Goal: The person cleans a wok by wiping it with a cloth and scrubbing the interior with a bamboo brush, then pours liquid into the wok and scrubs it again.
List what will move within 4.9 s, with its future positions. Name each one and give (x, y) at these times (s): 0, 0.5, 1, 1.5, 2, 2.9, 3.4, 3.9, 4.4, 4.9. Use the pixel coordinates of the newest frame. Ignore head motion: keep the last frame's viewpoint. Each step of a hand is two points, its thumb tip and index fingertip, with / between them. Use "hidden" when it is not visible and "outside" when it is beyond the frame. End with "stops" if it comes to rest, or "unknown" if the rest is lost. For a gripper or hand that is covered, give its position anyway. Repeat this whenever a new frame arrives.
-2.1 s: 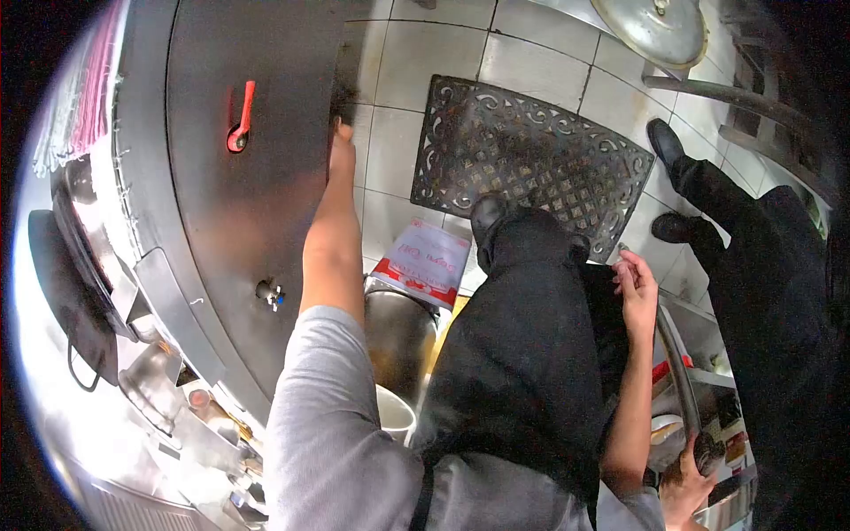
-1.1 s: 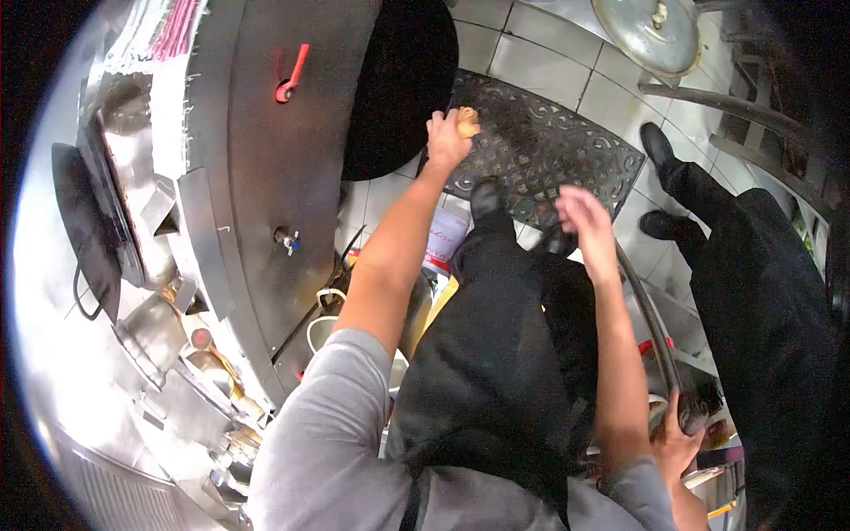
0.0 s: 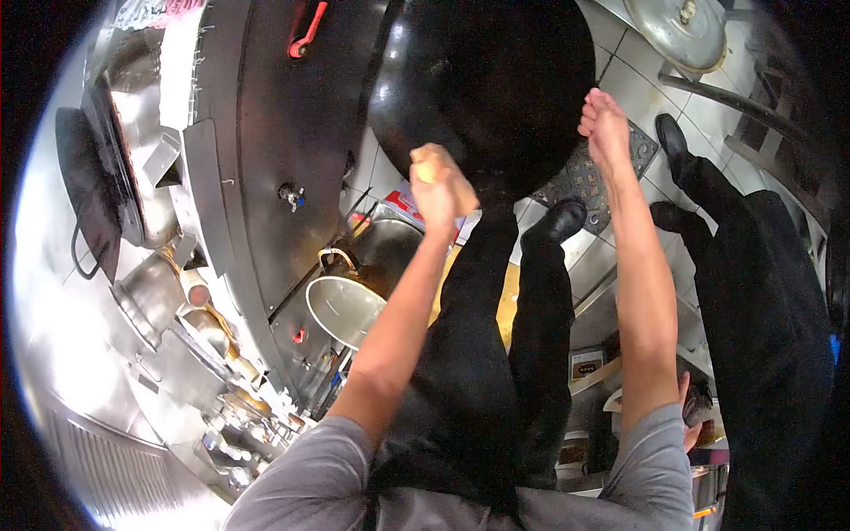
large black wok: (481, 90) (554, 128) (558, 147) (577, 189) (543, 302) (243, 379) (216, 360) (224, 346) (205, 350) (185, 355)
folded orange cloth: (445, 179) (404, 97) (414, 101) (372, 143) (271, 277) (186, 470) (218, 464) (242, 459) (237, 447) (232, 433)
left hand: (449, 168)/(437, 154) (407, 83)/(408, 85) (418, 92)/(415, 84) (377, 131)/(370, 109) (267, 275)/(254, 232) (179, 475)/(172, 465) (213, 468)/(210, 460) (236, 462)/(239, 455) unknown
right hand: (592, 91)/(589, 99) (686, 183)/(676, 183) (704, 201)/(696, 198) (776, 274)/(769, 272) (795, 376)/(791, 361) unknown

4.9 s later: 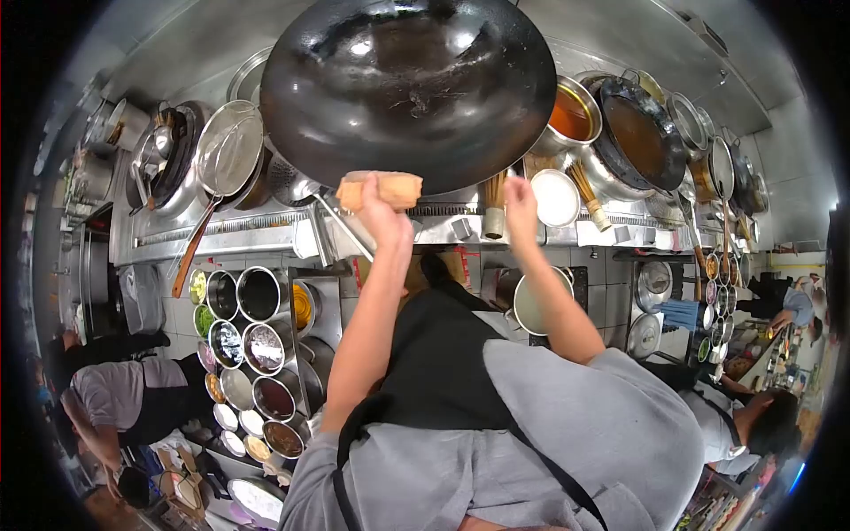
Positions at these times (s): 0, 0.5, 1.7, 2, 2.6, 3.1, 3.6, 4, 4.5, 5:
folded orange cloth: (380, 191) (404, 206) (276, 317) (234, 285) (192, 261) (193, 287) (288, 311) (307, 395) (394, 219) (393, 216)
long steel ladle with wooden grip: (337, 220) (337, 220) (341, 223) (280, 201) (243, 89) (208, 78) (325, 144) (294, 236) (402, 247) (402, 247)
left hand: (369, 176)/(360, 173) (393, 198)/(391, 187) (260, 303)/(274, 295) (221, 270)/(232, 265) (193, 253)/(197, 251) (179, 275)/(197, 263) (278, 302)/(294, 275) (294, 388)/(284, 361) (396, 231)/(391, 197) (401, 227)/(392, 203)
right hand: (506, 183)/(505, 184) (426, 302)/(425, 296) (382, 268)/(387, 260) (341, 264)/(342, 259) (253, 101)/(252, 103) (223, 80)/(221, 85) (349, 216)/(358, 203) (369, 291)/(367, 276) (421, 266)/(419, 263) (466, 264)/(468, 263)

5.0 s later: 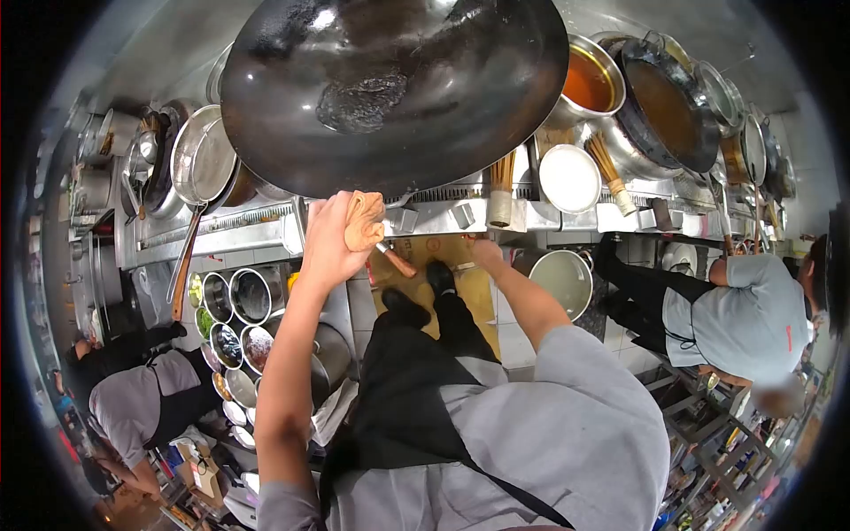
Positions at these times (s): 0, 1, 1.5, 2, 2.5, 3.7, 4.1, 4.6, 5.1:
folded orange cloth: (364, 220) (379, 198) (354, 220) (375, 224) (362, 223) (324, 230) (307, 238) (278, 233) (282, 233)
bamboo wok brush: (501, 190) (493, 76) (325, 21) (327, 24) (375, 12) (334, 15) (442, 65) (381, 134) (290, 79)
left hand: (374, 232)/(361, 205) (361, 176)/(369, 180) (346, 205)/(328, 208) (375, 221)/(350, 199) (334, 211)/(349, 194) (324, 218)/(301, 214) (287, 229)/(294, 210) (264, 218)/(279, 212) (264, 221)/(285, 218)
right hand: (473, 248)/(476, 247) (509, 166)/(522, 119) (349, 38)/(351, 30) (352, 35)/(353, 32) (388, 40)/(393, 37) (357, 28)/(359, 20) (465, 70)/(454, 59) (424, 131)/(393, 116) (328, 80)/(318, 73)

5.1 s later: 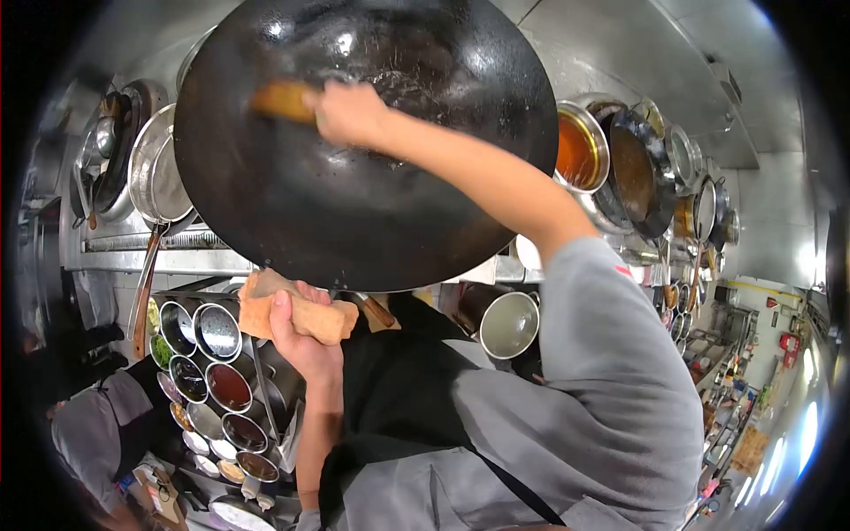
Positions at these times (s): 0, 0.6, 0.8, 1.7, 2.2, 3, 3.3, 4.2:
large black wok: (367, 135) (367, 135) (367, 135) (372, 103) (366, 120) (295, 114) (301, 116) (337, 77)
folded orange cloth: (297, 309) (330, 306) (333, 302) (324, 272) (279, 268) (84, 186) (83, 186) hidden
bamboo wok brush: (292, 102) (298, 71) (413, 177) (307, 53) (435, 136) (429, 237) (450, 213) (453, 216)
left hand: (278, 296)/(296, 290) (318, 291)/(326, 282) (327, 290)/(327, 280) (323, 267)/(302, 255) (268, 257)/(271, 247) (83, 163)/(93, 130) (83, 154)/(94, 126) unknown
right hand: (336, 115)/(325, 102) (339, 88)/(333, 79) (449, 183)/(422, 162) (340, 73)/(332, 52) (475, 162)/(468, 129) (451, 267)/(451, 242) (458, 255)/(465, 229) (454, 252)/(464, 227)

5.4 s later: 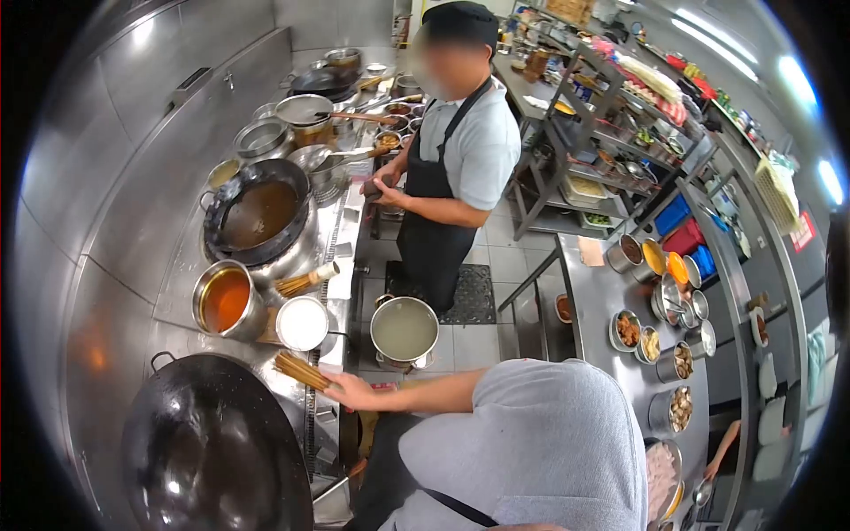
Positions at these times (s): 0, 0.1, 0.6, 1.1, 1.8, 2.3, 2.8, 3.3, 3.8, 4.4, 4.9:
large black wok: (215, 451) (216, 449) (209, 408) (210, 412) (217, 446) stops
folded orange cloth: hidden hidden hidden hidden outside (296, 506) outside (291, 497) (323, 520) (282, 480) (285, 487)
bamboo wok brush: (307, 373) (310, 382) (290, 385) (314, 387) (299, 372) (300, 381) (302, 376) (242, 365) (132, 388) (239, 442) (197, 421)
left hand: (190, 519)/(178, 516) (195, 509)/(183, 506) (217, 463)/(205, 459) (229, 461)/(221, 459) outside (281, 514)/(278, 518) outside (299, 488)/(287, 500) (323, 507)/(297, 520) (293, 473)/(281, 489) (294, 479)/(283, 494)
right hand: (324, 390)/(320, 370) (327, 394)/(322, 376) (298, 389)/(294, 383) (332, 404)/(323, 381) (327, 381)/(311, 361) (326, 395)/(313, 373) (324, 383)/(313, 362) (289, 394)/(273, 373) (150, 385)/(143, 374) (204, 414)/(197, 414) (182, 400)/(176, 395)

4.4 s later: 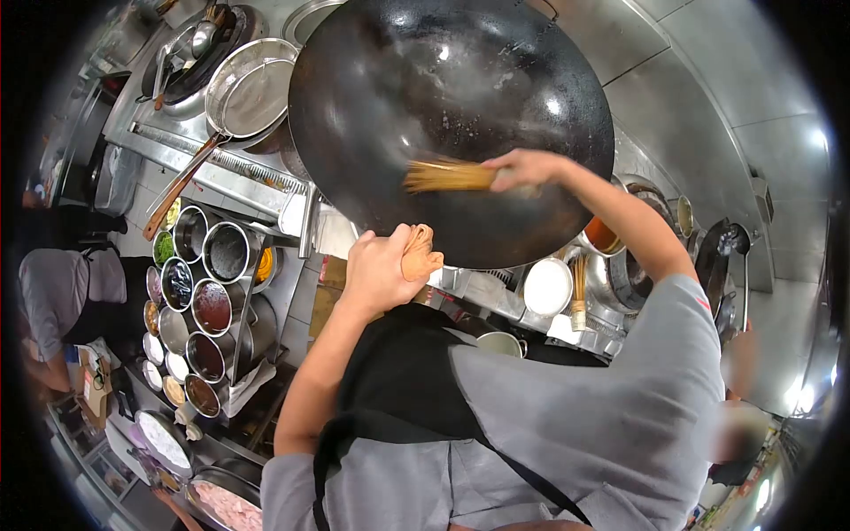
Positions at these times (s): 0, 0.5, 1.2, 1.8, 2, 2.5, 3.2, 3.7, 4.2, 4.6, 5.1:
folded orange cloth: (420, 252) (410, 252) (381, 275) (343, 335) (384, 303) (403, 270) (401, 269) stops
bamboo wok brush: (458, 175) (490, 122) (454, 126) (497, 147) (504, 96) (466, 125) (463, 50) (528, 77) (438, 173) (488, 104) (383, 100)
left hand: (426, 271)/(408, 246) (419, 271)/(401, 245) (405, 284)/(385, 241) (370, 333)/(350, 304) (396, 306)/(380, 270) (417, 283)/(402, 253) (416, 277)/(398, 246) (413, 277)/(397, 250) (407, 276)/(394, 248) (410, 279)/(394, 249) (404, 286)/(394, 253)
right hand: (507, 150)/(505, 134) (522, 118)/(525, 109) (482, 147)/(481, 131) (526, 159)/(520, 141) (518, 126)/(525, 115) (511, 130)/(510, 109) (455, 77)/(461, 77) (541, 125)/(551, 101) (481, 193)/(473, 166) (503, 127)/(509, 103) (415, 124)/(421, 96)

